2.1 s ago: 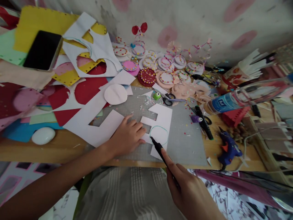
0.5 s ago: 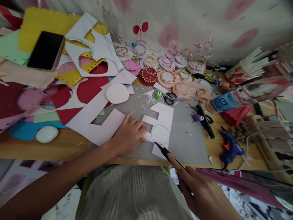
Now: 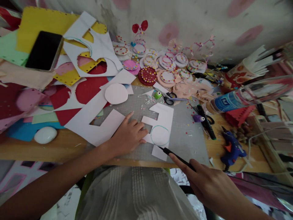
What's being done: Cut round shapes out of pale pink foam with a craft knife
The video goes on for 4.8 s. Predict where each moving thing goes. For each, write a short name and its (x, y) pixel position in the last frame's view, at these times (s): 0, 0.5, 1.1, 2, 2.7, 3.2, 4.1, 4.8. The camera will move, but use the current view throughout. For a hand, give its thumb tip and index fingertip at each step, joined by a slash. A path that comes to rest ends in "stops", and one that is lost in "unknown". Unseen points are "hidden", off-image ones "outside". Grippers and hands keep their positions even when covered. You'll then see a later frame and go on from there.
black craft knife: (178, 158) (181, 156) (203, 152) (170, 153) (163, 149) stops
pale pink foam piece with a green drawn circle: (160, 134) (160, 134) (159, 134) (150, 125) stops
left hand: (145, 140)/(145, 133) (145, 140)/(145, 133) (150, 150)/(142, 140) (144, 147)/(144, 113) (144, 150)/(143, 113) unknown
right hand: (196, 173)/(173, 154) (201, 168)/(177, 152) (205, 166)/(203, 144) (178, 164)/(167, 145) (170, 158)/(160, 141) (171, 159)/(162, 142) (170, 157)/(160, 140) (169, 157)/(160, 140)

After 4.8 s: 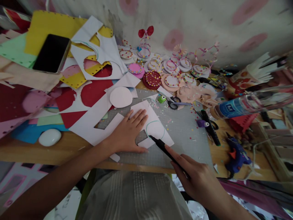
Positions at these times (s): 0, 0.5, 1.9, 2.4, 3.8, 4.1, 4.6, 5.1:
black craft knife: (168, 153) (167, 152) (186, 144) (204, 138) (201, 138) (207, 137) (212, 138) (214, 140)
pale pink foam piece with a green drawn circle: (155, 129) (155, 129) (154, 131) (153, 138) (148, 141) (183, 146) (153, 136) (182, 140)
left hand: (148, 153)/(148, 117) (147, 152)/(148, 116) (143, 150)/(148, 118) (134, 146)/(150, 125) (121, 149)/(135, 148) (160, 155)/(173, 153) (126, 148)/(141, 143) (155, 147)/(170, 144)
right hand: (175, 164)/(166, 145) (175, 163)/(165, 142) (200, 151)/(186, 136) (205, 149)/(202, 130) (202, 143)/(196, 138) (205, 144)/(201, 139) (209, 143)/(205, 140) (212, 144)/(208, 141)

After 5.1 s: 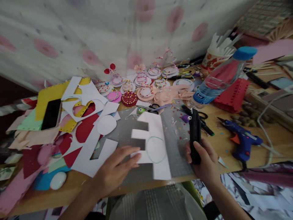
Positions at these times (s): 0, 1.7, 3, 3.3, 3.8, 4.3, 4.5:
black craft knife: (195, 135) (178, 142) (154, 138) (155, 139) (158, 145) (157, 156) (160, 152)
pale pink foam piece with a green drawn circle: (156, 149) (140, 149) (138, 150) (138, 150) (137, 150) (137, 150) (140, 149)
left hand: (131, 164)/(143, 157) (141, 151)/(141, 128) (141, 163)/(138, 129) (141, 163)/(138, 128) (141, 163)/(138, 129) (140, 164)/(137, 130) (145, 162)/(137, 130)
right hand: (194, 141)/(192, 138) (181, 155)/(175, 136) (165, 140)/(148, 137) (168, 143)/(149, 139) (170, 151)/(153, 142) (166, 162)/(151, 147) (168, 156)/(154, 144)

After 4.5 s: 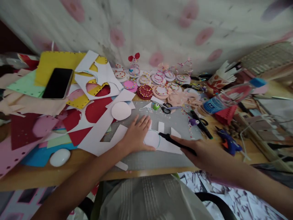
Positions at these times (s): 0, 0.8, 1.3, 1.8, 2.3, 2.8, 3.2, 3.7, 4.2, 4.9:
black craft knife: (176, 142) (191, 147) (192, 139) (196, 138) (200, 146) (200, 149) (201, 151) (199, 155) (240, 144) (206, 124)
pale pink foam piece with a green drawn circle: (153, 139) (158, 139) (165, 139) (165, 139) (165, 139) (164, 139) (165, 140) (165, 140) (165, 141) (151, 150)
left hand: (157, 150)/(152, 121) (163, 148)/(153, 125) (169, 148)/(153, 128) unknown
right hand: (184, 146)/(170, 135) (189, 147)/(175, 136) (193, 138)/(178, 130) (195, 142)/(180, 132) (201, 150)/(183, 138) (202, 151)/(186, 140) (200, 154)/(185, 142) (199, 159)/(186, 144) (231, 153)/(221, 131) (186, 131)/(183, 122)

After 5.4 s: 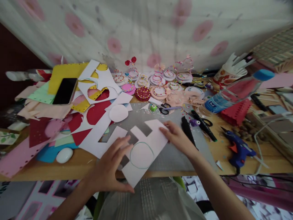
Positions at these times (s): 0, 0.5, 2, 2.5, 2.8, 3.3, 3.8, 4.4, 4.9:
pale pink foam piece with a green drawn circle: (142, 155) (135, 158) (142, 170) (143, 165) (143, 162) (144, 158) (154, 164) (152, 169) (177, 177)
notched pale pink foam offcut: hidden hidden (174, 170) (175, 147) (113, 125) (110, 122) stops
small pale pink foam offcut: hidden hidden hidden hidden hidden hidden (131, 166) (134, 164) (103, 152)
left hand: (133, 187)/(132, 146) (116, 168)/(131, 152) unknown
right hand: (161, 127)/(161, 128) (175, 160)/(166, 151) (177, 176)/(154, 160) (174, 153)/(169, 147) (121, 133)/(123, 125) (143, 152)/(144, 163) (156, 155)/(146, 171) (155, 161)/(148, 185) (175, 173)/(164, 184)

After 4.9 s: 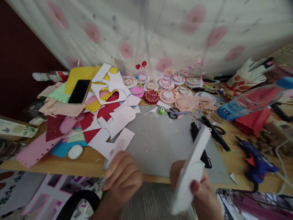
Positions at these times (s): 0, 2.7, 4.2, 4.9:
pale pink foam piece with a green drawn circle: (189, 183) (138, 172) (127, 158) (145, 145)
small pale pink foam offcut: (117, 150) (98, 136) stops
right hand: (187, 179)/(174, 189) (155, 156)/(160, 177) (148, 130)/(145, 144) (146, 135)/(146, 142)

